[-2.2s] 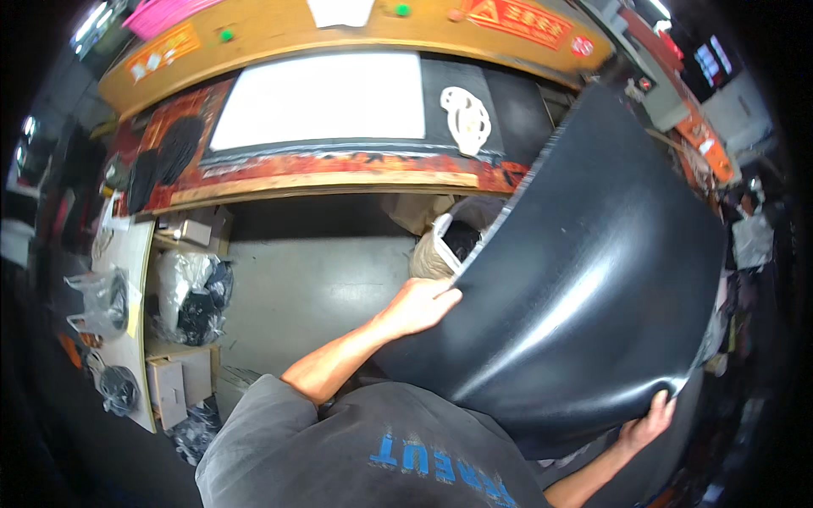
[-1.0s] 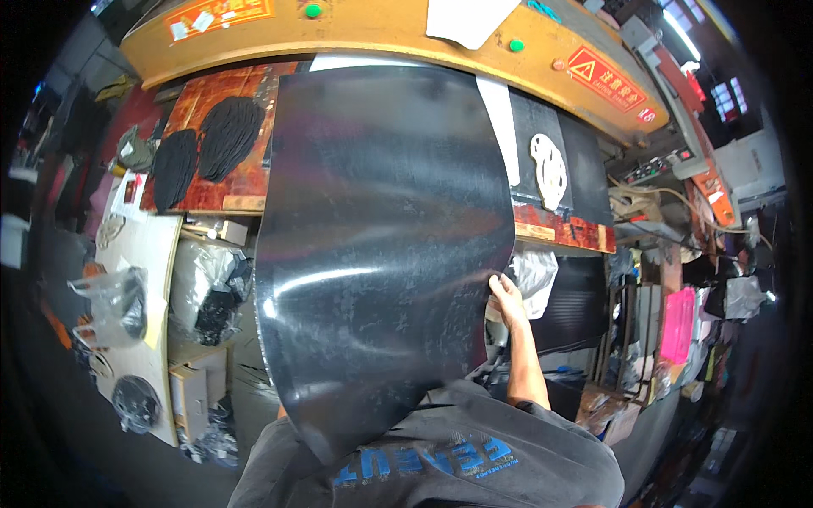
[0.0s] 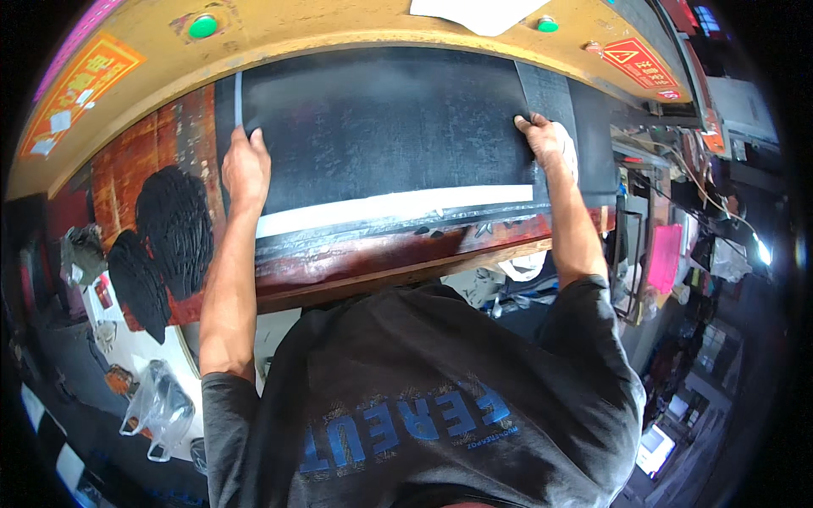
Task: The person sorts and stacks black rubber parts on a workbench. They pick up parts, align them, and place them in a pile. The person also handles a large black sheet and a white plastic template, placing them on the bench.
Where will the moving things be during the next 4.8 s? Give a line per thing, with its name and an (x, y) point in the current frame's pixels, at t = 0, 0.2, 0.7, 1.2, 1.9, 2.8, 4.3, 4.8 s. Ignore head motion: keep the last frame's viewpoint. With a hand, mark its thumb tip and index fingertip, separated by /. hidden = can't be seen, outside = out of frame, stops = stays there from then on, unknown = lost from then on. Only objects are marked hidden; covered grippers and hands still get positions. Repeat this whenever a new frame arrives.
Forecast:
large black rubber sheet: (387, 124) (398, 129) (424, 126) (365, 127) stops
white sole-shaped cutting template: (567, 150) (567, 150) (552, 168) (497, 155) (292, 140) (291, 128) hidden (278, 74)
red wooden sliding press table: (406, 251) (406, 251) (406, 251) (406, 251) (406, 251) (406, 251) (394, 90) (359, 176)
left hand: (254, 133)/(241, 132) (260, 142)/(238, 133) (292, 176)/(275, 149) (308, 172)/(287, 146) (280, 200)/(261, 178) (279, 191)/(259, 166) (253, 110)/(250, 113) (266, 151)/(267, 144)
right hand: (516, 117)/(523, 114) (515, 129)/(529, 128) (540, 168)/(563, 141) (483, 151)/(497, 102) (270, 141)/(304, 79) (275, 126)/(314, 81) (325, 99)/(333, 104) (262, 110)/(282, 64)

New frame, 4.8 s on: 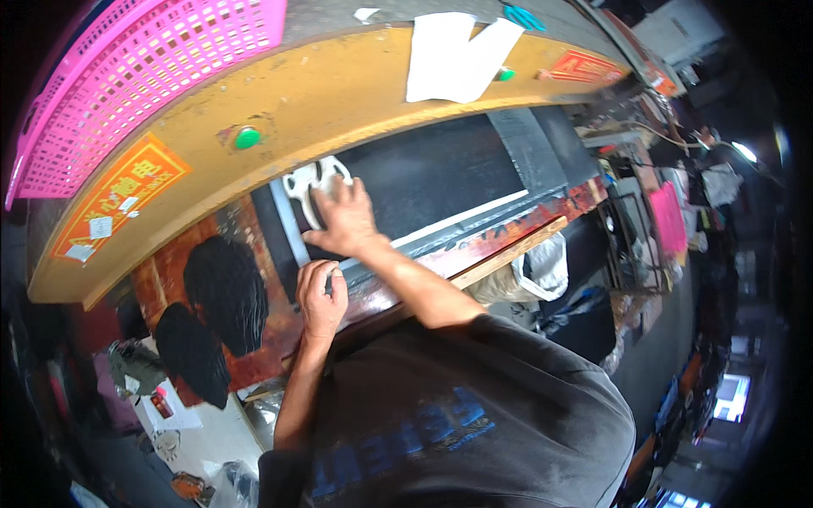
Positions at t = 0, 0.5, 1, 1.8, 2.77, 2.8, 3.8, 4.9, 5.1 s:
white sole-shaped cutting template: (321, 201) (409, 198) (393, 202) hidden (416, 327) (416, 327) (520, 358) (474, 361) hidden
red wooden sliding press table: (413, 273) (429, 308) (429, 308) (473, 253) (436, 381) (439, 387) (476, 415) (480, 388) (480, 380)
left hand: (335, 273)/(334, 267) (364, 308)/(362, 296) (363, 308)/(364, 296) (386, 305)/(379, 309) (410, 385)/(408, 385) (410, 387)/(409, 385) (483, 360)/(474, 345) (464, 409)/(462, 407) (457, 403)/(455, 403)
right hand: (316, 236)/(322, 191) (408, 206)/(403, 179) (391, 230)/(402, 197) (541, 215)/(542, 200) (462, 349)/(464, 337) (457, 351)/(461, 333) (521, 370)/(524, 349) (552, 358)/(565, 341) (538, 373)/(552, 357)

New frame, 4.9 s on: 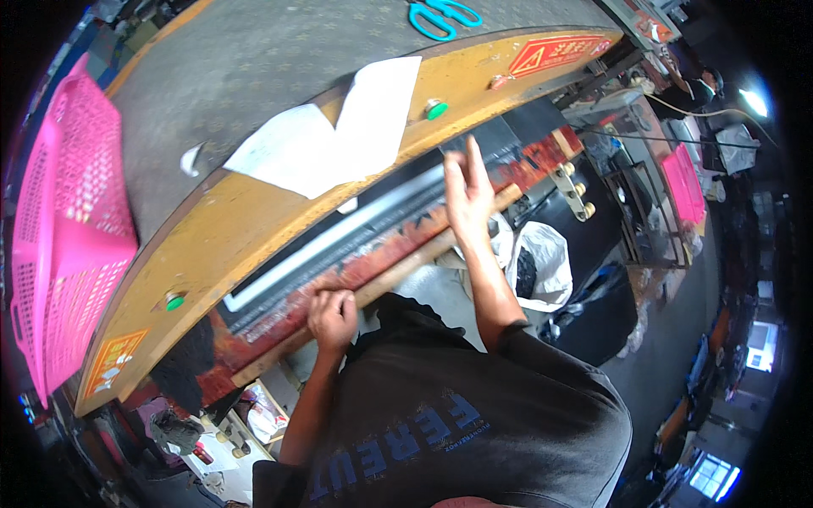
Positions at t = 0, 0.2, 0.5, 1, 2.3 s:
white sole-shaped cutting template: (347, 204) hidden hidden hidden (401, 265)
red wooden sliding press table: (371, 260) (373, 251) (363, 250) (376, 257) (451, 355)
left hand: (349, 295)/(349, 294) (341, 287)/(339, 288) (334, 278)/(331, 282) (348, 290)/(345, 294) (398, 332)/(399, 332)
right hand: (445, 161)/(463, 140) (428, 190)/(441, 158) (397, 239)/(402, 237) (415, 249)/(414, 244) (401, 306)/(396, 270)

